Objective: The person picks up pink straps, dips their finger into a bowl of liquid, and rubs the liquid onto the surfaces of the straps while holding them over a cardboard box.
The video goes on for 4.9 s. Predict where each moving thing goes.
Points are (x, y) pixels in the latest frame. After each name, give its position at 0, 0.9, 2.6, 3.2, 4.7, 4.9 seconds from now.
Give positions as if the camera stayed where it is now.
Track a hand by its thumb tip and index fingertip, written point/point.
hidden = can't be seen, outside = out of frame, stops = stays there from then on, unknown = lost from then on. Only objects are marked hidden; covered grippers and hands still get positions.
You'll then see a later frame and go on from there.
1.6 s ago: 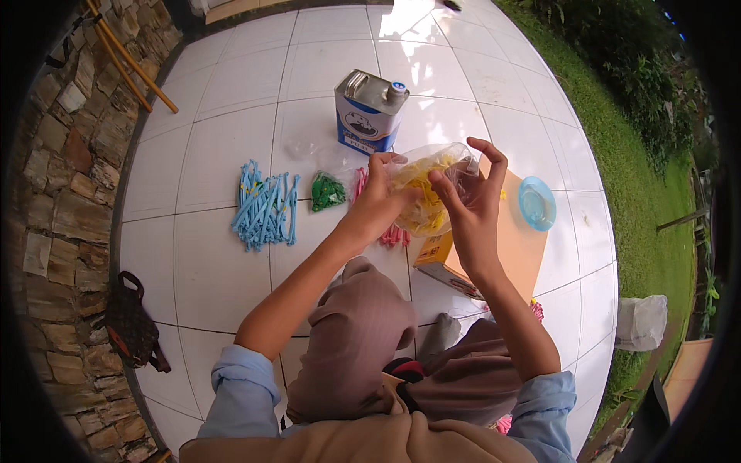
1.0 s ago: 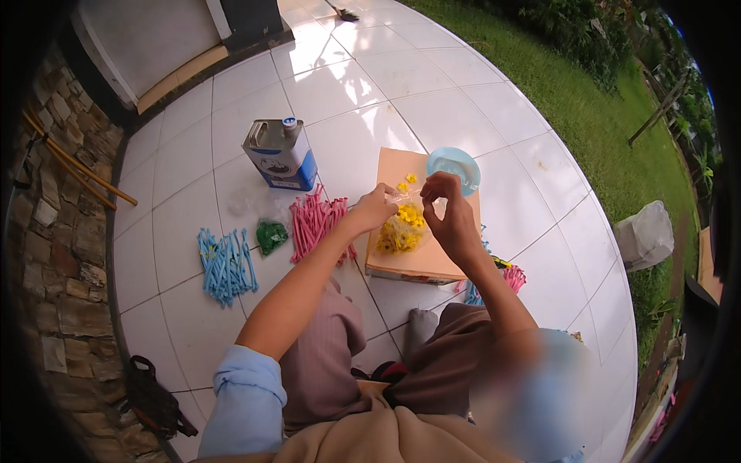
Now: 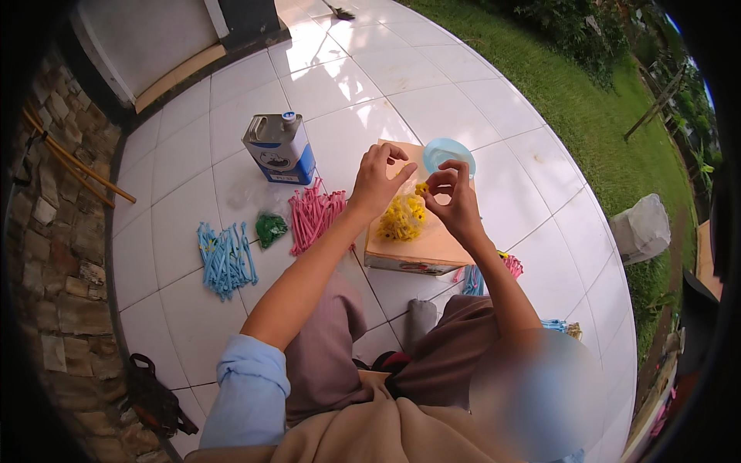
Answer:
small yellow flower: (421, 189) (470, 223) (466, 230) stops
small yellow flower: hidden hidden (426, 200) (445, 219) stops
small yellow flower: hidden hidden hidden (466, 200) (453, 216) (453, 216)
left hand: (412, 169)/(400, 156) (447, 210)/(453, 206) (415, 196)/(418, 185) (459, 208)/(451, 197) (443, 193)/(442, 188) (444, 186)/(440, 180)
right hand: (424, 196)/(439, 169) (465, 225)/(475, 209) (431, 197)/(443, 178) (466, 203)/(476, 190) (457, 184)/(462, 177) (457, 187)/(462, 177)

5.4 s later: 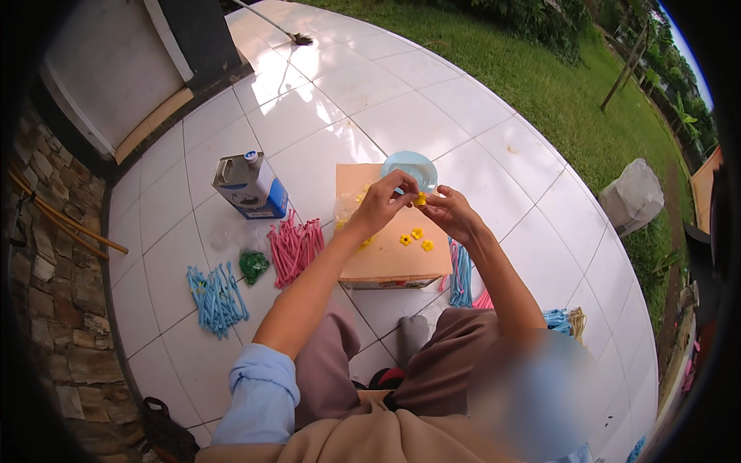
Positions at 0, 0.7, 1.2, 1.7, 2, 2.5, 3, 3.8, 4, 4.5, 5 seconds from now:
clear bag of yellow flowers: (352, 216) (352, 216) (352, 216) (349, 235) (353, 238) (358, 232) (365, 236) stops
small yellow flower: (420, 199) (431, 207) (407, 240) stops
small yellow flower: hidden hidden hidden hidden hidden (362, 192) (404, 190) (433, 196) (458, 186) (402, 241) (402, 241)
left hand: (416, 197)/(414, 190) (412, 202)/(410, 193) (394, 175)/(387, 177) (357, 216)/(344, 201) (360, 216)/(350, 200) (353, 210)/(345, 192) (413, 199)/(401, 185) (428, 195)/(428, 189) (418, 187)/(416, 182) (414, 187)/(411, 183) (360, 214)/(338, 204)
right hand: (427, 194)/(435, 186) (433, 203)/(449, 191) (429, 192)/(434, 181) (371, 204)/(365, 191) (369, 217)/(363, 200) (371, 197)/(374, 179) (415, 190)/(433, 172) (439, 198)/(456, 181) (465, 190)/(480, 181) (433, 211)/(442, 196) (371, 210)/(367, 192)

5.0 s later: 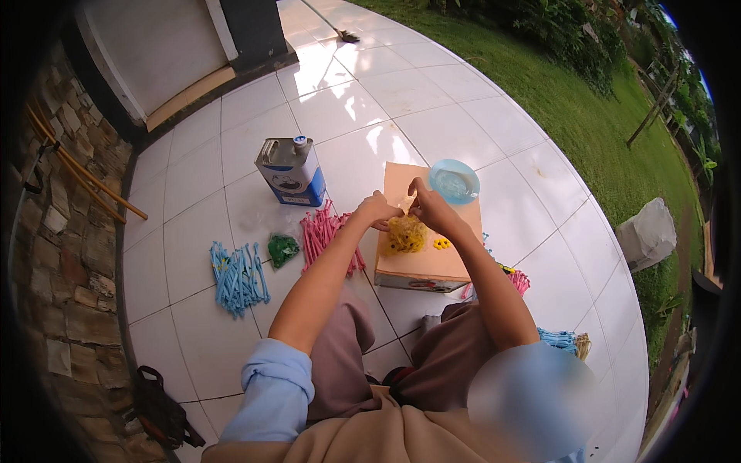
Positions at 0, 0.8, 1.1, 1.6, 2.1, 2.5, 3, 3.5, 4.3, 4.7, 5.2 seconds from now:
small yellow flower: hidden hidden (430, 191) (445, 196) (457, 197) (463, 238) stops
small yellow flower: hidden hidden hidden hidden (445, 189) (433, 192) (442, 192) (444, 200) (445, 209) (442, 210) (439, 211)
left hand: (400, 213)/(378, 201) (403, 214)/(393, 198) (429, 194)/(428, 182) (441, 197)/(438, 180) (443, 190)/(437, 177) (434, 192)/(430, 183) (439, 192)/(433, 178) (440, 199)/(431, 181) (443, 202)/(428, 190) (443, 204)/(430, 197) (438, 207)/(427, 199)
right hand: (413, 211)/(412, 193) (410, 218)/(414, 194) (433, 194)/(449, 176) (447, 194)/(464, 177) (459, 196)/(473, 187) (445, 214)/(455, 200) (443, 199)/(461, 182) (446, 205)/(464, 188) (449, 208)/(463, 189) (446, 207)/(460, 187) (444, 209)/(456, 182)

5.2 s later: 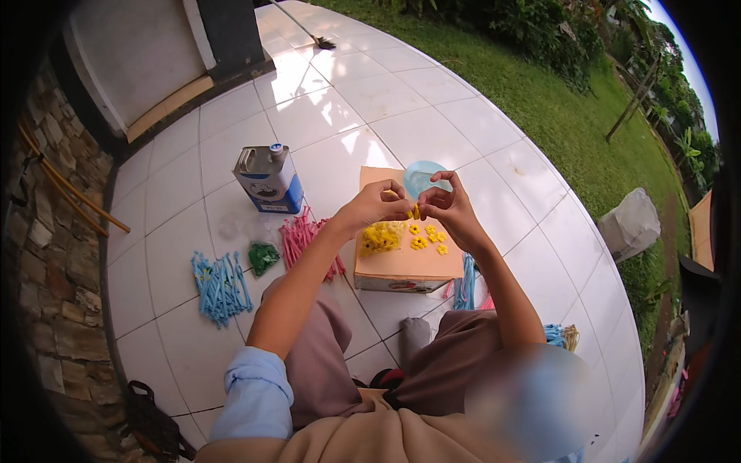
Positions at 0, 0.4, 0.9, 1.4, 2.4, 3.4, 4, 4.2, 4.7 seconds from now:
clear bag of yellow flowers: (381, 236) (381, 236) (381, 236) (381, 236) (381, 236) (272, 244) (265, 288) stops
clear bag of green pieces: (263, 257) (263, 257) (263, 257) (263, 257) (263, 257) (263, 257) (265, 251) (273, 256) (307, 223)
small yellow flower: (416, 212) (411, 203) (431, 252) (431, 252) (431, 252) (431, 252) hidden hidden hidden
left hand: (415, 208)/(404, 200) (411, 207)/(406, 193) (387, 184)/(384, 179) (392, 183)/(392, 182) (390, 195)/(388, 188) (258, 247)/(260, 228) (265, 253)/(256, 236) (268, 252)/(266, 239) (286, 201)/(297, 206)
right hand: (421, 209)/(432, 182) (422, 208)/(432, 179) (426, 221)/(424, 212) (392, 194)/(404, 170) (425, 227)/(426, 218) (289, 228)/(276, 213) (280, 248)/(291, 225) (276, 246)/(280, 225) (309, 189)/(298, 165)

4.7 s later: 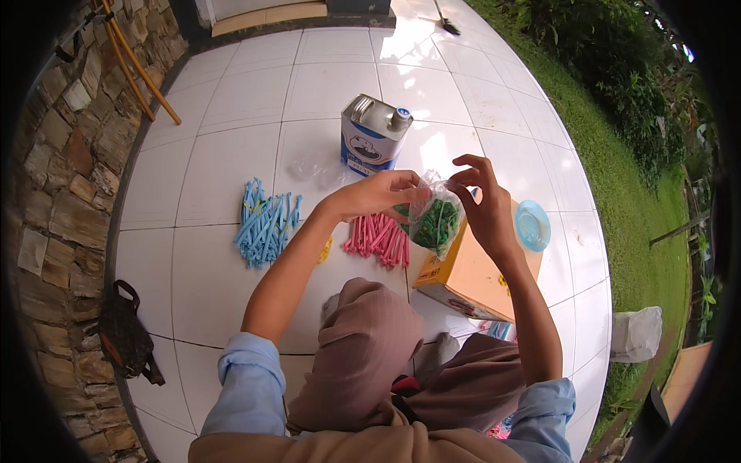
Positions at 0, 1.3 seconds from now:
clear bag of green pieces: (433, 220) (482, 251)
left hand: (427, 189)/(425, 195) (488, 222)/(478, 221)
right hand: (454, 188)/(460, 159) (496, 236)/(500, 215)

